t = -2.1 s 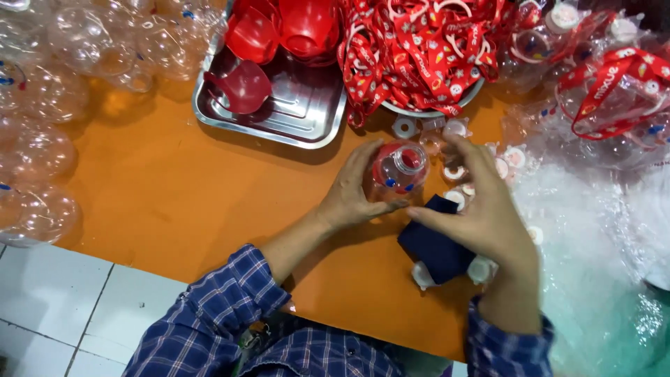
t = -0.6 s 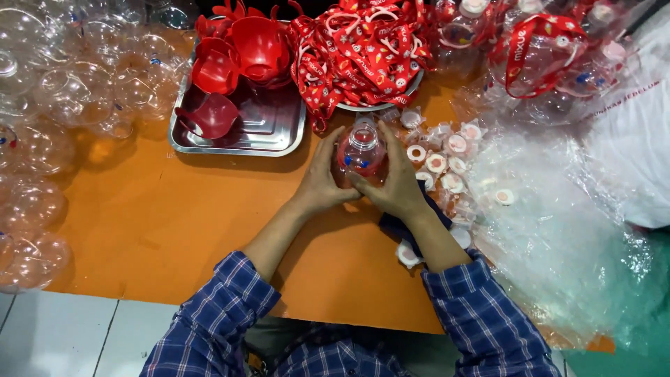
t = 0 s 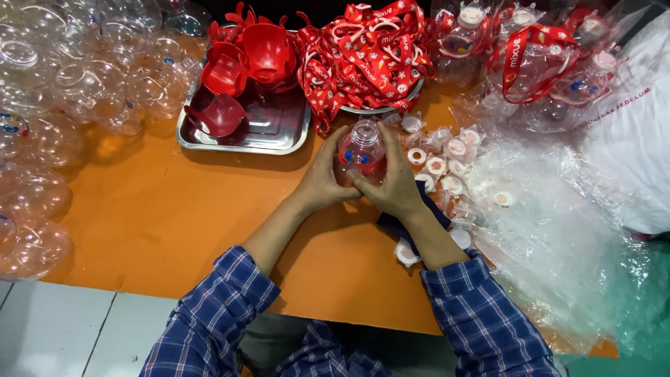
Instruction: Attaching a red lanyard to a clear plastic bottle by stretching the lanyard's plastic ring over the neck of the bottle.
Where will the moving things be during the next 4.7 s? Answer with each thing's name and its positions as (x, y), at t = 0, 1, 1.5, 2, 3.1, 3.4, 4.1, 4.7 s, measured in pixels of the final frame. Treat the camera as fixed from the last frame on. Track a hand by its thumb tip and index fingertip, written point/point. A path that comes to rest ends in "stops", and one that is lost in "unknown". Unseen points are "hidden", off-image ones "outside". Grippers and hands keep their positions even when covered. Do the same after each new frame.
clear plastic bottle with red trim: (361, 155) (352, 174) stops
red lanyard with pink ring: hidden hidden hidden (374, 30) (565, 244) (537, 291) (414, 273) (419, 205)
left hand: (362, 193)/(348, 125) (325, 155)/(350, 135) (325, 147)/(347, 133) (330, 144)/(347, 137) (473, 270)/(475, 173) (443, 234)/(476, 209) (391, 243)/(399, 209) (288, 198)/(303, 184)
right hand: (348, 175)/(377, 123) (410, 122)/(393, 119) (338, 68)/(358, 56) (364, 36)/(375, 36) outside outside (466, 250)/(451, 228) (576, 151)/(575, 139)

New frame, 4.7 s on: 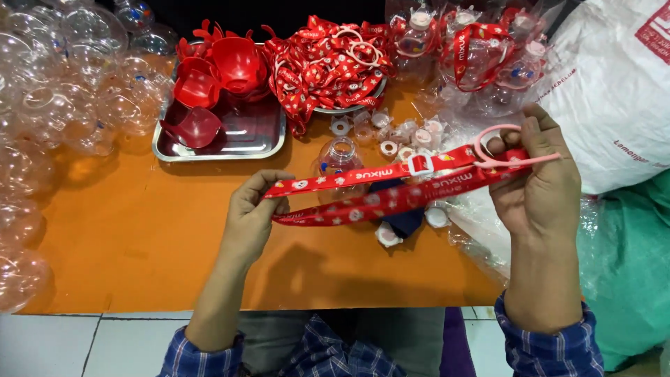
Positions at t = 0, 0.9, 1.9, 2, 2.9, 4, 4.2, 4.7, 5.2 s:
red lanyard with pink ring: (403, 186) (352, 241) (341, 222) (343, 222) (334, 219) (337, 222) stops
left hand: (278, 197)/(292, 182) (342, 200)/(349, 204) (324, 144)/(321, 162) (323, 145)/(320, 164) (324, 152)/(316, 164) (321, 165)/(328, 173) (322, 172)/(327, 186) (318, 181)/(325, 184) (323, 173)/(336, 148)
right hand: (528, 121)/(526, 111) (373, 202)/(377, 209) (346, 140)/(349, 156) (345, 142)/(350, 156) (353, 143)/(360, 156) (366, 153)/(371, 170) (367, 163)/(366, 174) (364, 168)/(368, 184) (374, 168)/(373, 178)

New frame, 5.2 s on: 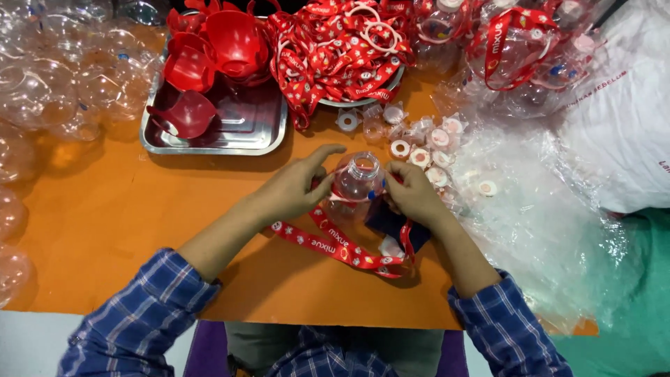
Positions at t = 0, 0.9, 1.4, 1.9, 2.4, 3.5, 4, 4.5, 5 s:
clear plastic bottle with red trim: (356, 184) (345, 191) (347, 196) (344, 187) (357, 181) (349, 180) (351, 182) (345, 182) (342, 181)
left hand: (328, 183)/(344, 155) (353, 225)/(341, 155) (355, 235)/(357, 170) (348, 227)/(340, 161) (355, 221)/(336, 161) (341, 197)/(327, 163) (346, 201)/(331, 158) (348, 209)/(335, 155) (352, 214)/(335, 149)
right hand: (385, 176)/(383, 188) (375, 182)/(376, 201) (375, 184)/(378, 193) (344, 227)/(364, 155) (346, 201)/(370, 149) (353, 220)/(382, 147) (348, 216)/(365, 165) (346, 213)/(362, 163) (356, 202)/(365, 164)

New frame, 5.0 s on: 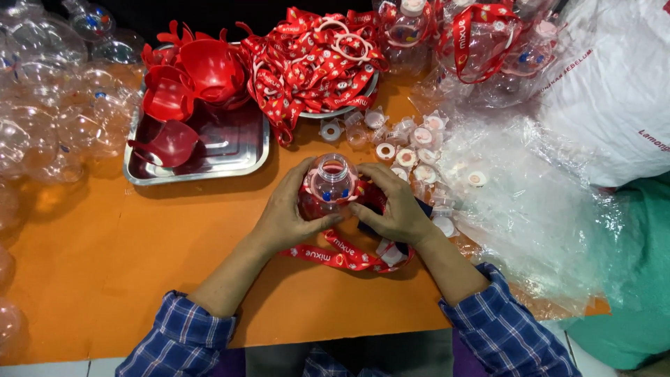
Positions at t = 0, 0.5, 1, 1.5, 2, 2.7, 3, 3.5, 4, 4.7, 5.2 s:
clear plastic bottle with red trim: (330, 187) (331, 186) (332, 184) (342, 176) (340, 180) (343, 180) (342, 178) (341, 179) (335, 198) stops
clear cap with solid white top: hidden hidden (379, 132) (350, 142) (343, 153) (346, 155) (348, 150) (348, 149) (397, 137) (345, 162) (345, 162)
clear cap with white ring: hidden hidden hidden hidden hidden hidden hidden hidden hidden (401, 153) (367, 142)
left hand: (345, 220)/(320, 156) (345, 217)/(321, 159) (347, 214)/(324, 160) (352, 207)/(333, 154) (352, 206)/(333, 155) (353, 207)/(334, 157) (352, 206)/(335, 157) (353, 206)/(334, 155) (337, 230)/(333, 170) (334, 225)/(332, 168) (333, 225)/(332, 170)
right hand: (347, 207)/(351, 168) (388, 146)/(399, 124) (373, 137)/(381, 128) (363, 152)/(364, 141) (350, 172)/(338, 128) (339, 167)/(328, 127) (330, 159)/(366, 137) (328, 153)/(358, 149) (386, 144)/(397, 130) (382, 159)/(389, 148) (377, 143)/(377, 145)

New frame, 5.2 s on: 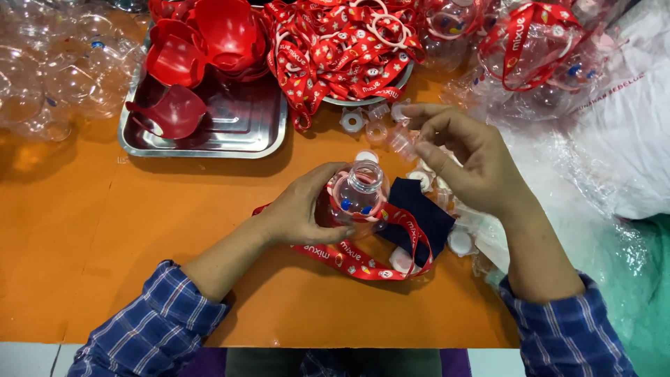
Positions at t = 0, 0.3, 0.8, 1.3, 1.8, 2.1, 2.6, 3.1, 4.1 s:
clear cap with white ring: (406, 145) (367, 172) (370, 176) (372, 178) (376, 177) (409, 134) (397, 131) stops
clear cap with white and pink top: hidden hidden hidden hidden hidden hidden hidden (464, 159) (412, 174)
right hand: (417, 147)/(417, 148) (378, 192)/(369, 170) (363, 204)/(367, 149) (348, 211)/(367, 125) (363, 197)/(355, 140) (403, 153)/(406, 88) (417, 131)/(431, 99) (454, 175)/(458, 154) (418, 191)/(416, 151)

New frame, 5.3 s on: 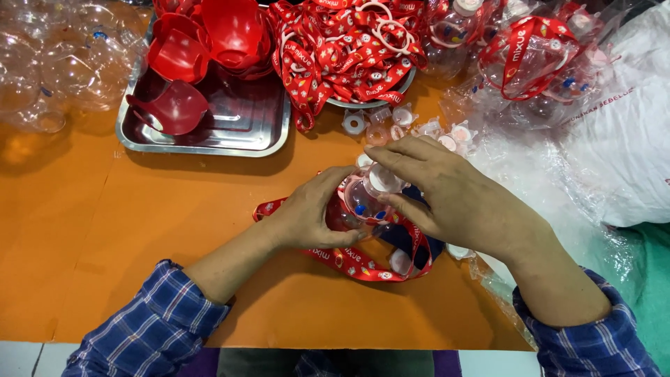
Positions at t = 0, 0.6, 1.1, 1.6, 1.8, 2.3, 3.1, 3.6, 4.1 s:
clear plastic bottle with red trim: (364, 202) (365, 200) (364, 201) (371, 198) (371, 197) (370, 197) (374, 199) (381, 195) (366, 158)
red lanyard with pink ring: (354, 262) (353, 262) (352, 261) (353, 263) (351, 262) (353, 263) (358, 265) (383, 257) (364, 247)
clear cap with white and pink top: (384, 179) (384, 186) (382, 187) (385, 181) (386, 183) (386, 182) (385, 170) (379, 138) hidden
left hand: (361, 233)/(363, 169) (373, 231)/(369, 164) (373, 226)/(372, 168) (376, 225)/(367, 168) (377, 225)/(369, 169) (378, 224)/(368, 169) (368, 246)/(359, 160) (361, 235)/(358, 142) (320, 170)/(351, 170)
right hand: (381, 197)/(365, 150) (377, 201)/(362, 167) (380, 204)/(360, 172) (371, 207)/(377, 142) (373, 202)/(371, 137) (368, 204)/(384, 116) (359, 227)/(405, 140) (436, 178)/(398, 152) (404, 190)/(386, 181)

